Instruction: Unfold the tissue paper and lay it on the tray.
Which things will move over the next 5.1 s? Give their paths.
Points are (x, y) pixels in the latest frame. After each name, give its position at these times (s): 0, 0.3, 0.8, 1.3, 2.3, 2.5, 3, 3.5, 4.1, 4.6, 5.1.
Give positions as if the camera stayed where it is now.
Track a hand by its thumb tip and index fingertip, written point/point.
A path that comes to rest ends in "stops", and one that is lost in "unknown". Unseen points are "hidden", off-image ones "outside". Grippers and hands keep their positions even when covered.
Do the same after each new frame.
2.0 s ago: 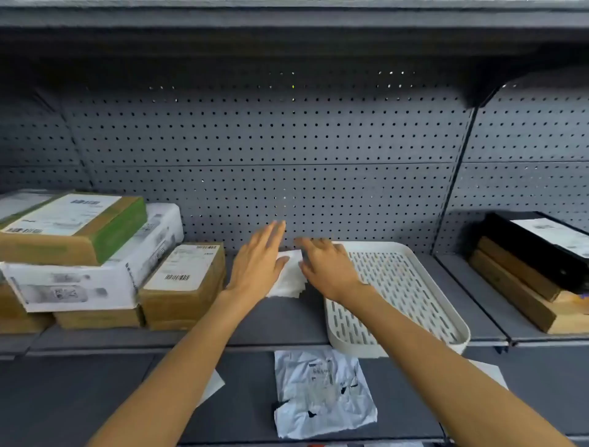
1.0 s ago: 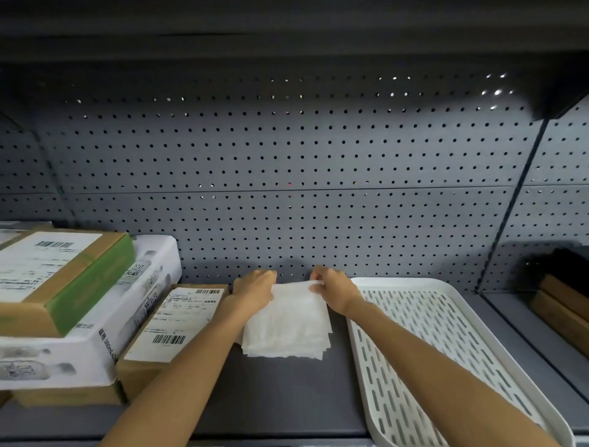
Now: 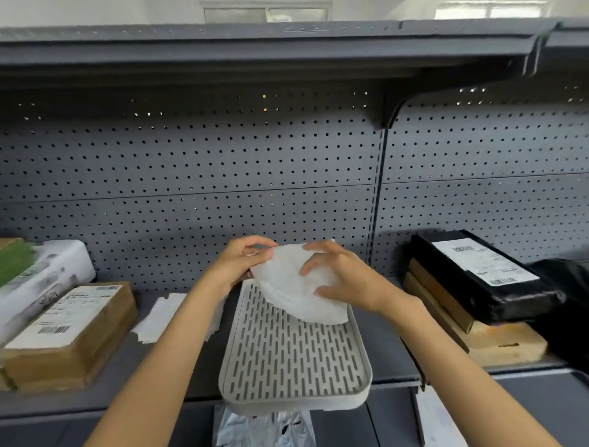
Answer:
white tissue sheet: (299, 284) (312, 297) (284, 313) (291, 288) (276, 287) (294, 285) (272, 239) (273, 322) (295, 335) stops
left hand: (273, 253)/(277, 248) (278, 268)/(280, 255) (265, 237)/(268, 245) (295, 220)/(298, 207) (289, 202)/(275, 187) (272, 234)/(255, 237) (199, 184)/(207, 189) (224, 213)/(233, 212) (254, 286)/(233, 278) (250, 274)/(243, 264) (288, 314)/(279, 291)
right hand: (315, 291)/(300, 274) (328, 256)/(329, 263) (320, 246)/(301, 241) (290, 220)/(288, 228) (288, 210)/(324, 217) (320, 189)/(348, 206) (336, 183)/(349, 207) (351, 201)/(338, 208) (331, 282)/(339, 286) (330, 266)/(337, 256) (286, 314)/(301, 291)

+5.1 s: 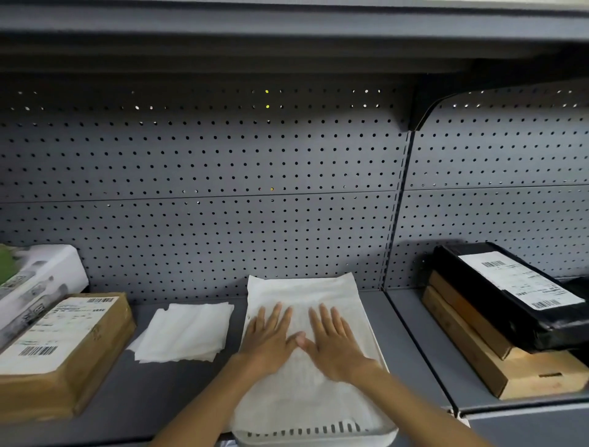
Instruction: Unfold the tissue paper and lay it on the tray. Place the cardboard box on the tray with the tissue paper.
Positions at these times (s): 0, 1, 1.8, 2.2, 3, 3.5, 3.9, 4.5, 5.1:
small taped brown box with label: (60, 352) (60, 352) (60, 352) (53, 362) (54, 322) (50, 338) (37, 338) (32, 335) (56, 325)
left hand: (300, 332)/(289, 305) (165, 289)/(174, 288) (64, 319)/(77, 290) (45, 298)/(67, 276) (25, 306)/(32, 264) (29, 302)/(39, 272) outside/(25, 270) (1, 294)/outside (22, 284)/(28, 254)
right hand: (300, 336)/(313, 305) (188, 296)/(190, 316) (43, 341)/(94, 301) (55, 339)/(108, 302) (55, 355)/(121, 261) (36, 311)/(110, 254) (115, 294)/(139, 258) (119, 284)/(122, 252) (132, 277)/(134, 254)

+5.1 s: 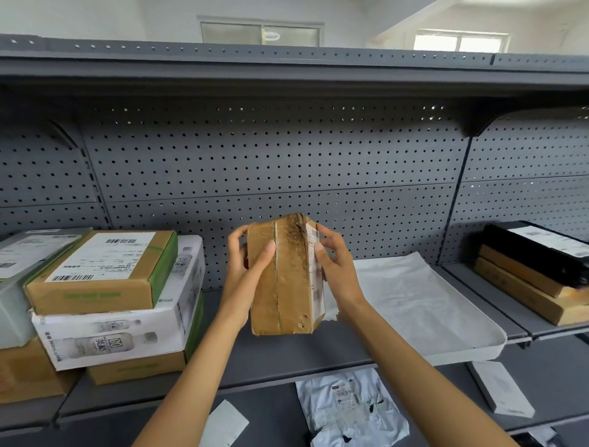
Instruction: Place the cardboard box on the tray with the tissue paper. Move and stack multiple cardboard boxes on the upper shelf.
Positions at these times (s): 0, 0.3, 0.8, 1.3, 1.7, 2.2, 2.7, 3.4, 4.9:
small taped brown box with label: (285, 275) (328, 266) (417, 259) (419, 285) (414, 300) (414, 292) stops
left hand: (273, 243)/(256, 226) (302, 237)/(287, 232) (380, 233)/(379, 239) (388, 257)/(390, 269) (383, 272)/(381, 285) (395, 266)/(403, 258) (309, 260)/(319, 255) (134, 254)/(146, 248) (61, 262)/(67, 257)
right hand: (317, 243)/(314, 227) (353, 234)/(358, 222) (439, 225)/(440, 210) (440, 255)/(433, 246) (432, 267)/(427, 260) (417, 264)/(406, 261) (340, 249)/(329, 252) (173, 253)/(169, 235) (140, 253)/(164, 235)

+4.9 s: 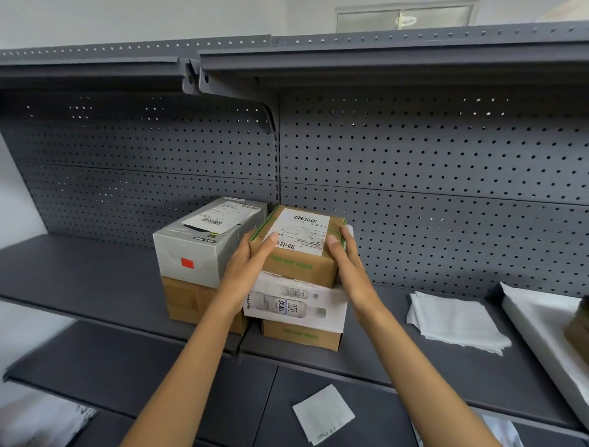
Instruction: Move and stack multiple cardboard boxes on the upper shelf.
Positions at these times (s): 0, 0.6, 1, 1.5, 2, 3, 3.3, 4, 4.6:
brown box with green sides: (299, 243) (306, 245) (310, 247) (315, 260) (361, 302) hidden hidden hidden outside
white carton with bottle picture: (296, 300) (301, 300) (306, 303) (314, 320) (344, 366) hidden hidden hidden outside
left hand: (275, 231)/(265, 226) (265, 229)/(266, 229) (265, 229)/(271, 229) (266, 249)/(272, 239) (290, 288)/(293, 264) unknown
right hand: (329, 235)/(341, 222) (340, 242)/(349, 225) (345, 243)/(359, 223) (354, 265)/(369, 239) (416, 310)/(429, 267) unknown

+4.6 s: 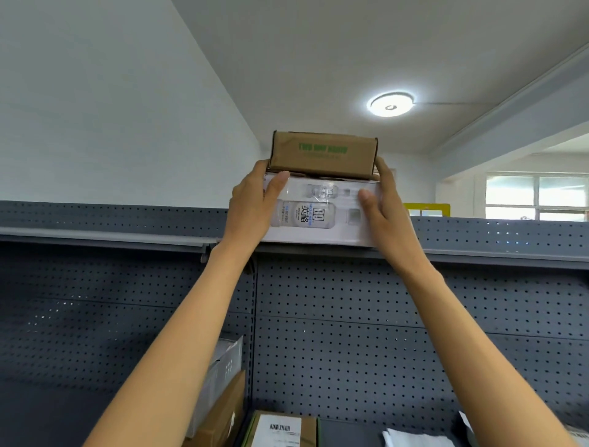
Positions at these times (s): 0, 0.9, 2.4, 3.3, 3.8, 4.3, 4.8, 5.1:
flat brown box with green sides: (281, 431) outside (307, 380) (484, 236) (449, 231) (441, 230) stops
grey box with red sticker: (219, 376) (219, 376) (219, 376) (219, 376) (219, 376) (219, 376) (219, 376) (175, 387)
left hand: (285, 169)/(280, 165) outside/(264, 427) (295, 372)/(278, 327) (443, 230)/(422, 209) (418, 230)/(414, 206) (384, 279)/(399, 269) (215, 365)/(228, 372) (150, 374)/(147, 352)
right hand: (361, 190)/(376, 155) outside/(297, 429) (315, 390)/(333, 346) (498, 233)/(548, 198) (463, 234)/(492, 212) (443, 259)/(425, 254) (245, 357)/(241, 364) (200, 392)/(224, 370)

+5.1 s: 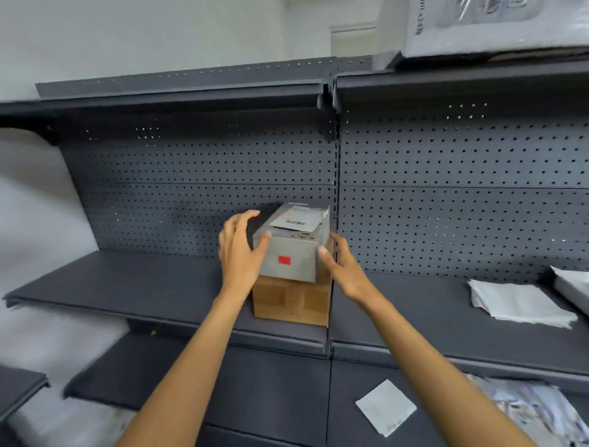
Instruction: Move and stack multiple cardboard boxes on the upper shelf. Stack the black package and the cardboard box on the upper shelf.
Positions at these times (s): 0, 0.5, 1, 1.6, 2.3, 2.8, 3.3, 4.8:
grey box with red sticker: (293, 242) (288, 234) (277, 220) (267, 194) hidden hidden outside hidden
brown carton with red symbols: (292, 298) (277, 283) (261, 275) (232, 331) hidden hidden outside hidden
left hand: (267, 232)/(258, 215) (267, 233)/(268, 230) (258, 219)/(262, 218) (243, 191)/(228, 198) unknown
right hand: (318, 246)/(329, 231) (318, 230)/(326, 226) (284, 229)/(312, 207) (286, 201)/(302, 167) unknown

